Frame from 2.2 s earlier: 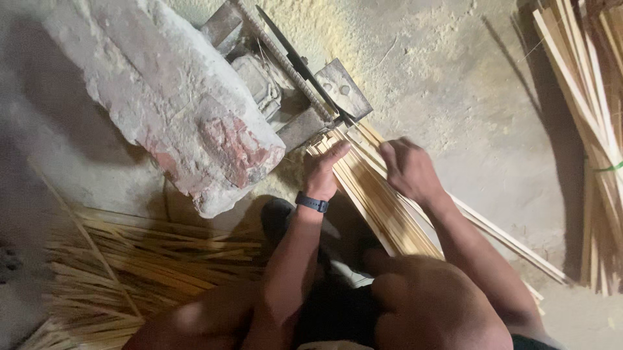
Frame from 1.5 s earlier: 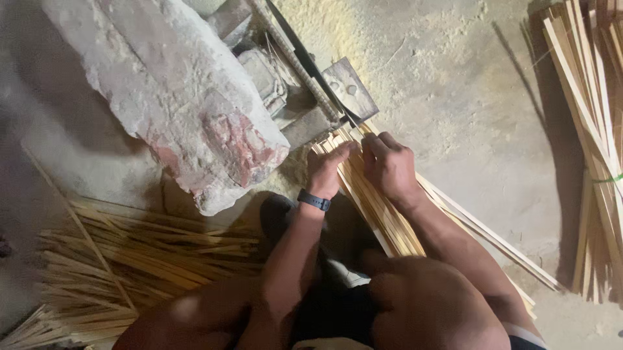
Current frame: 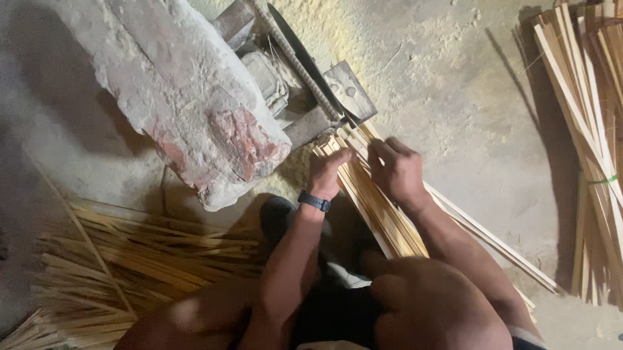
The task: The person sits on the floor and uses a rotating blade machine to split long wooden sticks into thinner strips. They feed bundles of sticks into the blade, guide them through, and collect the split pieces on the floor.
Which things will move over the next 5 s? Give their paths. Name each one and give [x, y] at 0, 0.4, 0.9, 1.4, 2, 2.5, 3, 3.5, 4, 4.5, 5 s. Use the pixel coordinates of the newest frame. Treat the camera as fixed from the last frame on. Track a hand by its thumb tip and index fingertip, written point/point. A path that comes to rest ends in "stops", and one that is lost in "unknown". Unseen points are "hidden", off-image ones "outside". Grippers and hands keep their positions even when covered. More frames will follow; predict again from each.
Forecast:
right hand: [374, 149]/[372, 148] [390, 159]/[387, 153] [382, 168]/[383, 163] [373, 145]/[370, 142] [366, 143]/[366, 141] [383, 181]/[379, 172] [367, 143]/[365, 136] [386, 179]/[385, 168] [365, 145]/[367, 144] [381, 156]/[377, 157] [389, 166]/[389, 155]

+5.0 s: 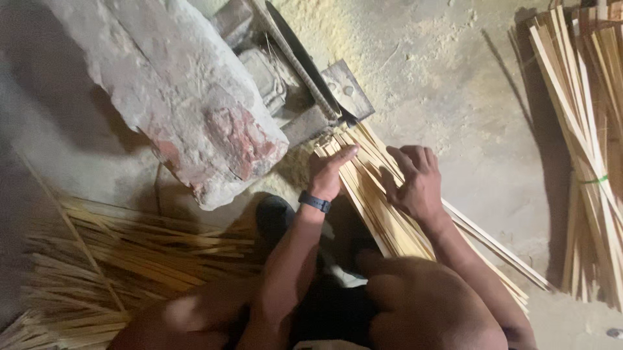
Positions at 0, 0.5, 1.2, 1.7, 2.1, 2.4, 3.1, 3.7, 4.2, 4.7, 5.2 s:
right hand: [385, 164]/[385, 153] [362, 141]/[362, 141] [368, 147]/[368, 149] [378, 176]/[380, 165] [365, 139]/[363, 139] [386, 166]/[385, 152] [379, 164]/[379, 160] [361, 135]/[360, 134] [378, 161]/[375, 157] [368, 151]/[373, 150] [378, 172]/[377, 166]

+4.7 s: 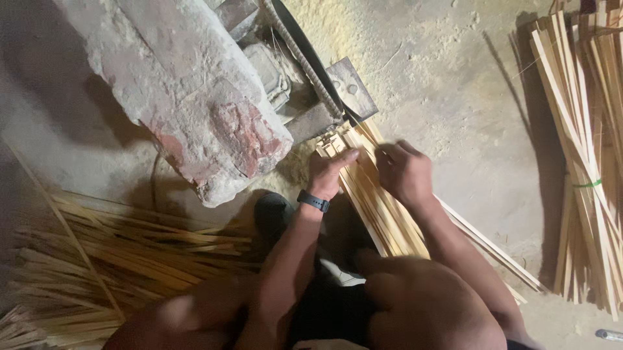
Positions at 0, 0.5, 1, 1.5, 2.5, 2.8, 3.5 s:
right hand: [372, 153]/[377, 152] [381, 174]/[381, 168] [384, 155]/[380, 153] [363, 146]/[365, 139] [387, 169]/[389, 152] [379, 155]/[375, 152] [378, 176]/[377, 169]

